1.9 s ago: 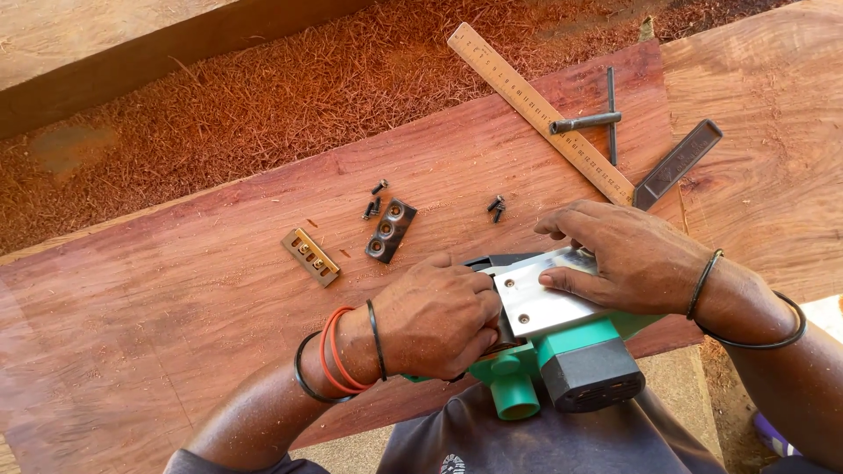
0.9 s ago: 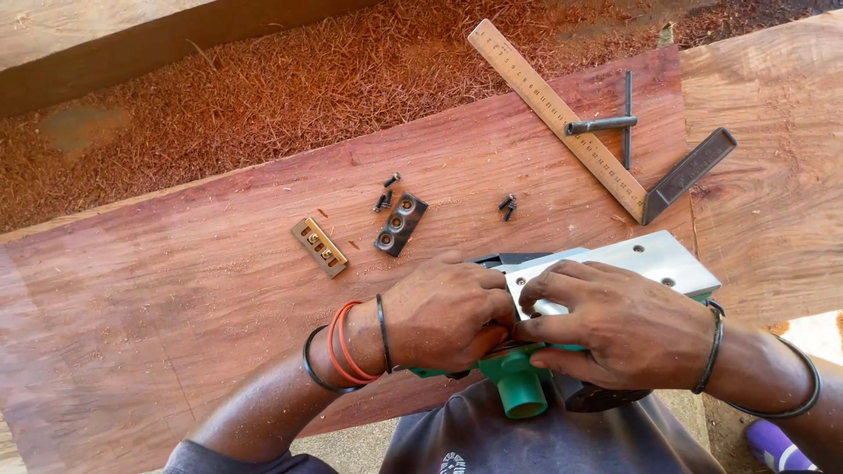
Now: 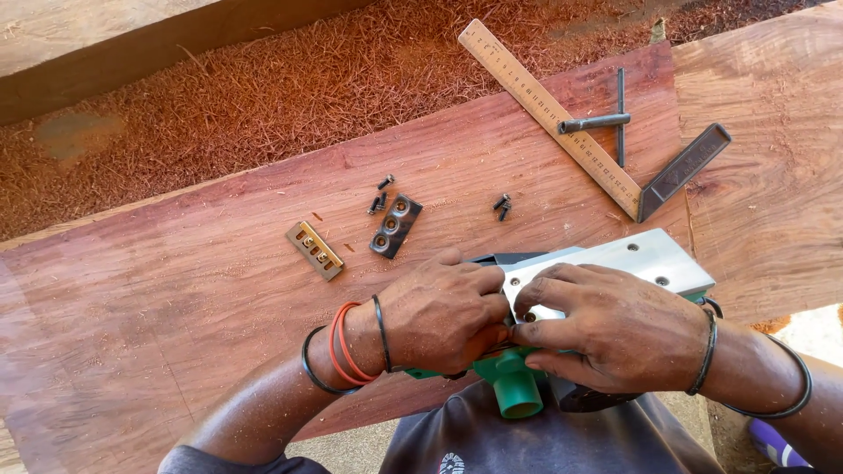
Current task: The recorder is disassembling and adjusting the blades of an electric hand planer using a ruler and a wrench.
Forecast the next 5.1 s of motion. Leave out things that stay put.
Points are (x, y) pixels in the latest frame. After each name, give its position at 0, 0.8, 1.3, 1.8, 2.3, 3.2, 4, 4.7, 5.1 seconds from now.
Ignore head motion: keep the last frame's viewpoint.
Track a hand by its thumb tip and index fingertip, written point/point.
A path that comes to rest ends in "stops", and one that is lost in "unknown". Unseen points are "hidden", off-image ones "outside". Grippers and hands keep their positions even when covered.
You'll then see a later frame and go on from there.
black three-hole blade clamp plate: hidden hidden (489, 313) (462, 322) stops
left hand: (496, 343)/(487, 328) (496, 343)/(494, 322) (468, 354)/(481, 304) (458, 380)/(483, 313) (463, 379)/(473, 323) (461, 383)/(478, 315) (461, 383)/(480, 315) (459, 384)/(480, 316) (459, 384)/(474, 322)
right hand: (536, 371)/(519, 346) (539, 372)/(523, 344) (507, 330)/(510, 308) (498, 330)/(505, 314) (502, 334)/(492, 335) (503, 335)/(500, 313) (496, 335)/(503, 314) (497, 339)/(506, 311) (510, 329)/(492, 325)

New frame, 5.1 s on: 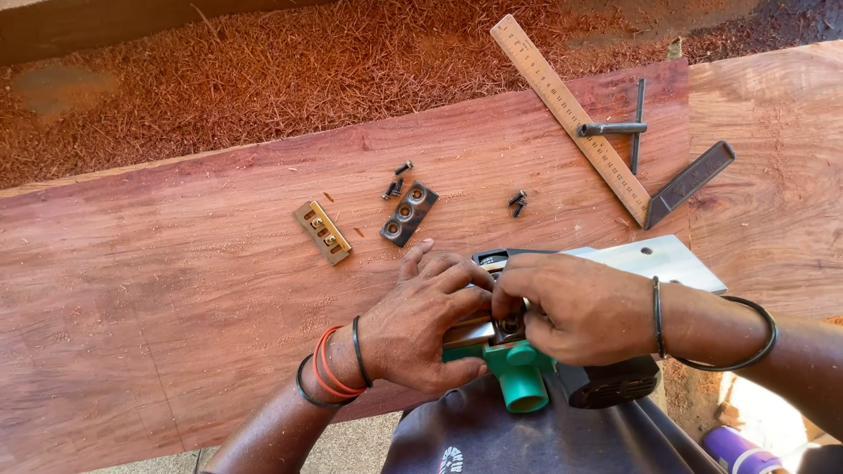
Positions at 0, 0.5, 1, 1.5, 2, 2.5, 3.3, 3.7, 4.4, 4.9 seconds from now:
black three-hole blade clamp plate: (507, 319) (507, 319) (507, 319) (507, 319) (507, 319) (507, 319) (507, 319) (506, 309) (526, 295) (537, 236)
small black bolt: (508, 324) (509, 324) (509, 324) (509, 324) hidden hidden (553, 214) (520, 199) stops
left hand: (474, 375)/(493, 313) (477, 374)/(497, 311) (475, 374)/(499, 309) (477, 376)/(497, 314) (477, 379)/(499, 310) (474, 380)/(497, 306) (495, 364)/(492, 299) (513, 360)/(484, 293) (513, 345)/(491, 335) (515, 293)/(522, 271)
right hand: (530, 323)/(510, 317) (518, 336)/(511, 322) (508, 327)/(513, 304) (526, 331)/(512, 314) (510, 334)/(508, 310) (514, 337)/(510, 301) (557, 208)/(564, 196) (552, 221)/(556, 210) (550, 294)/(544, 278) (546, 296)/(540, 265)

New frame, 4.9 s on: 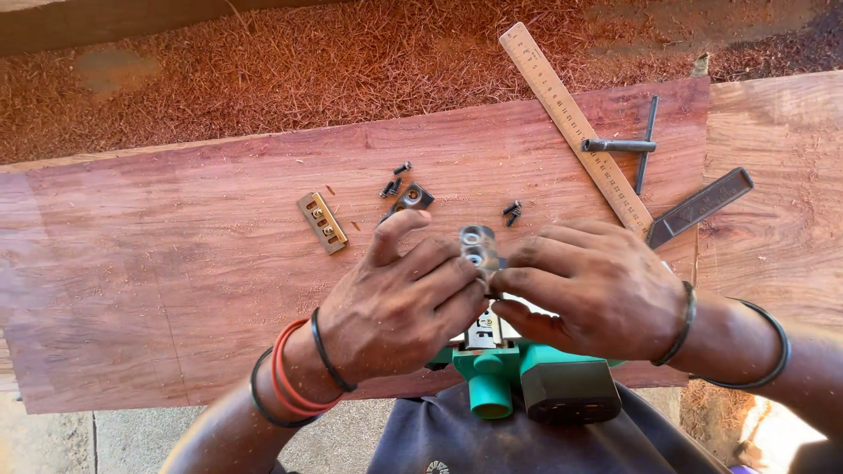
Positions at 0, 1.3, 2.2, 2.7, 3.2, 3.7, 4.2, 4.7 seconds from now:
black three-hole blade clamp plate: (479, 257) (530, 193) (538, 179) stops
planer blade with slotted brass holder: (483, 329) (474, 324) (479, 305) (482, 294) (481, 309) (476, 315) (477, 311) (481, 291)
left hand: (467, 308)/(477, 286) (464, 351)/(466, 311) (473, 335)/(461, 328) (466, 346)/(452, 330) (423, 366)/(384, 340) (403, 377)/(376, 358) (465, 354)/(471, 323) (471, 347)/(467, 335)
right hand: (503, 313)/(497, 282) (556, 246)/(553, 232) (498, 356)/(516, 323) (490, 355)/(500, 328) (501, 363)/(507, 350) (490, 364)/(509, 354) (494, 353)/(505, 336) (516, 327)/(528, 300)

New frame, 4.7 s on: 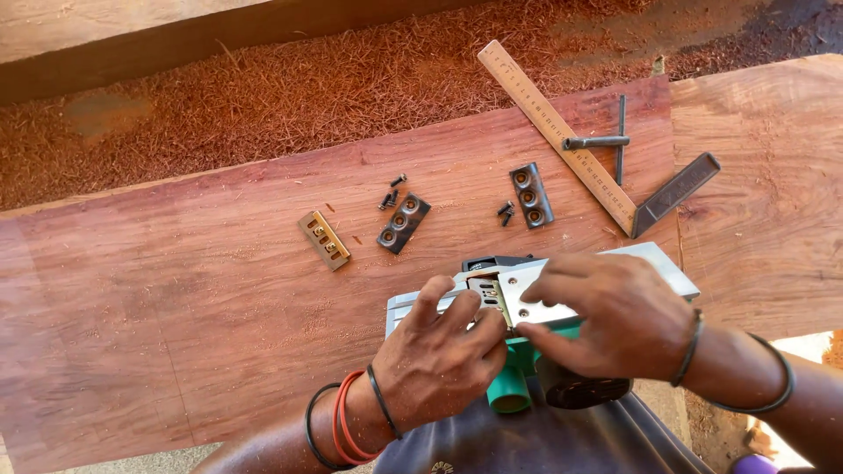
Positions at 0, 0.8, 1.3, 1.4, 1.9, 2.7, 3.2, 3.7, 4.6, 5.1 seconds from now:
planer blade with slotted brass holder: (490, 300) (490, 290) (494, 287) (494, 286) (494, 288) (492, 292) (499, 292) (499, 297) (577, 378) (779, 308)
left hand: (486, 355)/(481, 344) (484, 354)/(479, 333) (485, 342)/(483, 325) (486, 340)/(484, 324) (485, 333)/(483, 321) (483, 355)/(483, 339) (478, 348)/(478, 332) (482, 357)/(482, 336) (564, 442)/(555, 429) unknown
right hand: (527, 331)/(536, 305) (547, 292)/(549, 270) (549, 295)/(557, 280) (549, 294)/(555, 283) (550, 300)/(557, 293) (554, 296)/(550, 284) (555, 296)/(560, 290) (555, 297)/(557, 288) (579, 445)/(571, 304) (754, 339)/(827, 263)

